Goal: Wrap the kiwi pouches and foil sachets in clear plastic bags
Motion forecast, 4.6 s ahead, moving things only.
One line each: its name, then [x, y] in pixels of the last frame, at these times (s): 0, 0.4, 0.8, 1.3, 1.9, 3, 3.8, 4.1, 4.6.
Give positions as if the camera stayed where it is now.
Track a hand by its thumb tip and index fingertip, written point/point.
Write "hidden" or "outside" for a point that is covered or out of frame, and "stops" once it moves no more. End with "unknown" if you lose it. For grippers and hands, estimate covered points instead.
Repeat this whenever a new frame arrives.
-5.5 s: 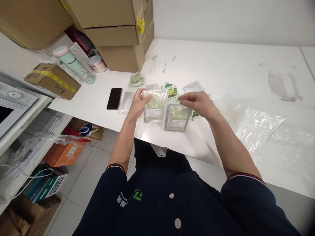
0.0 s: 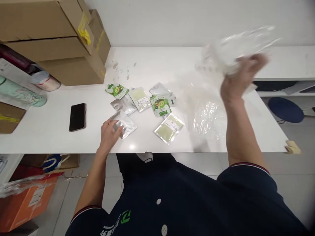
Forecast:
foil sachet with pale green front: [124, 124] [124, 123] [122, 121] [118, 119] [46, 147] [112, 149] [112, 140] [111, 142] [106, 138]
clear ribbed plastic bag: hidden hidden [191, 79] [159, 99] [96, 108] [109, 128] [108, 125] [107, 125] [103, 125]
clear plastic bag with black dashes: [162, 84] [164, 76] stops
left hand: [122, 127]/[119, 121] [131, 133]/[125, 123] [129, 132]/[128, 128] [121, 133]/[126, 129] [48, 160]/[51, 162] [105, 159]/[98, 153] [109, 159]/[112, 156] [109, 157]/[111, 153] [88, 143]/[92, 141]

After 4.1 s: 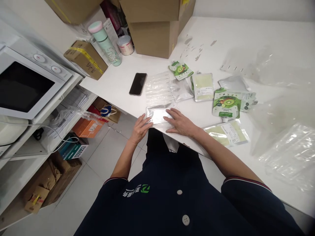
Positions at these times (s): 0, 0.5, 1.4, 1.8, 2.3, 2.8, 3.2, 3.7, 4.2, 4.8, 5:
foil sachet with pale green front: [159, 115] [160, 109] [159, 110] [161, 117] [160, 100] [164, 102] [166, 109] [167, 110] [166, 110] [161, 111] [155, 107]
clear ribbed plastic bag: [160, 98] [160, 97] [160, 101] [160, 108] [161, 99] [164, 101] [166, 108] [168, 108] [166, 109] [161, 110] [155, 106]
left hand: [150, 126]/[153, 124] [143, 107]/[145, 107] [144, 118]/[149, 106] [148, 125]/[151, 115] [147, 98]/[145, 104] [157, 95]/[157, 88] [160, 104]/[154, 104] [162, 103]/[158, 105] [162, 94]/[166, 92] [159, 97]/[156, 98] [154, 93]/[153, 91]
right hand: [167, 132]/[164, 119] [174, 108]/[171, 109] [180, 113]/[168, 107] [178, 114]/[172, 113] [170, 103]/[175, 95] [171, 108]/[178, 96] [176, 103]/[184, 98] [174, 99]/[178, 96] [178, 95]/[176, 91] [167, 97]/[166, 98] [163, 92]/[162, 94]

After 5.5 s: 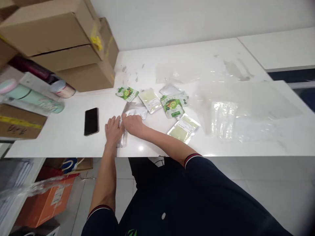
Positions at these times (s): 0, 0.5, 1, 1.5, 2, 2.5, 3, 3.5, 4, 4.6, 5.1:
larger foil sachet with pale green front: [183, 130] [183, 130] [183, 130] [183, 130] [185, 129] [216, 117] [166, 134] [158, 143] [166, 140] [157, 133] [157, 145]
clear plastic bag: hidden [237, 111] [243, 87] [174, 89] [160, 110] [161, 117] [166, 137] [163, 139] [166, 133] [156, 127] [157, 135]
left hand: [122, 122]/[120, 116] [123, 119]/[119, 117] [115, 117]/[114, 116] [161, 111]/[170, 107] [150, 116]/[151, 113] [153, 142]/[167, 137] [156, 156]/[160, 151] [151, 155]/[154, 151] [152, 137]/[150, 141] [151, 124]/[151, 118] [152, 158]/[152, 139]
right hand: [125, 121]/[125, 120] [219, 112]/[221, 107] [258, 74]/[248, 71] [174, 127]/[168, 129] [174, 140]/[176, 127] [222, 124]/[214, 119] [177, 132]/[176, 134] [172, 142]/[169, 142] [181, 145]/[177, 136] [169, 142]/[162, 134] [175, 141]/[166, 141]

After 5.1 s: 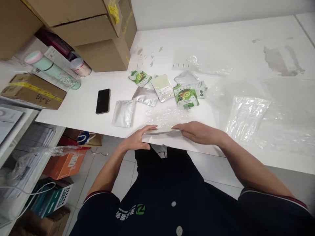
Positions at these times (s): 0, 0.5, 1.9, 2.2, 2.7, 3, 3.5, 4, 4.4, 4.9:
larger foil sachet with pale green front: [161, 132] [161, 117] [163, 135] [156, 136] [119, 91] stops
clear plastic bag: [163, 123] [162, 117] [163, 134] [156, 134] [119, 91] stops
glossy clear plastic bag: [247, 119] [247, 119] [247, 119] [247, 119] [247, 119] [247, 119] outside [175, 117] [156, 119] [168, 125]
left hand: [154, 143]/[158, 126] [152, 119]/[146, 109] [166, 126]/[163, 116] [156, 123]/[156, 124] [115, 87]/[109, 84] [121, 80]/[118, 84] [120, 75]/[117, 73] [178, 110]/[175, 111] [145, 115]/[143, 113] [148, 123]/[154, 118]
right hand: [181, 131]/[171, 130] [168, 112]/[166, 108] [169, 123]/[165, 124] [155, 119]/[155, 120] [173, 124]/[171, 123] [222, 122]/[228, 118] outside/[292, 113] [191, 116]/[177, 122] [181, 117]/[179, 112] [190, 104]/[195, 97]

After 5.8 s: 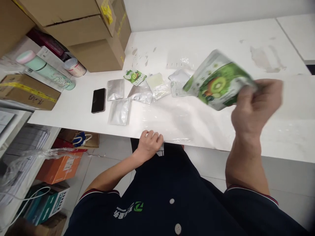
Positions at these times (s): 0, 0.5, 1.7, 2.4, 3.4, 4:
green kiwi spout pouch: [220, 83] [172, 129] [174, 107] [180, 118] [177, 112] [176, 116]
glossy clear plastic bag: [167, 118] [168, 120] [173, 101] [174, 115] [170, 111] [175, 116]
left hand: [158, 137]/[163, 138] [156, 140]/[157, 143] [161, 93]/[158, 99] [167, 124]/[175, 113] [164, 124]/[169, 113] [152, 113]/[165, 105]
right hand: [248, 87]/[242, 85] [183, 122]/[182, 121] [185, 102]/[188, 108] [191, 109]/[191, 106] [177, 107]/[181, 96] [171, 113]/[175, 116]

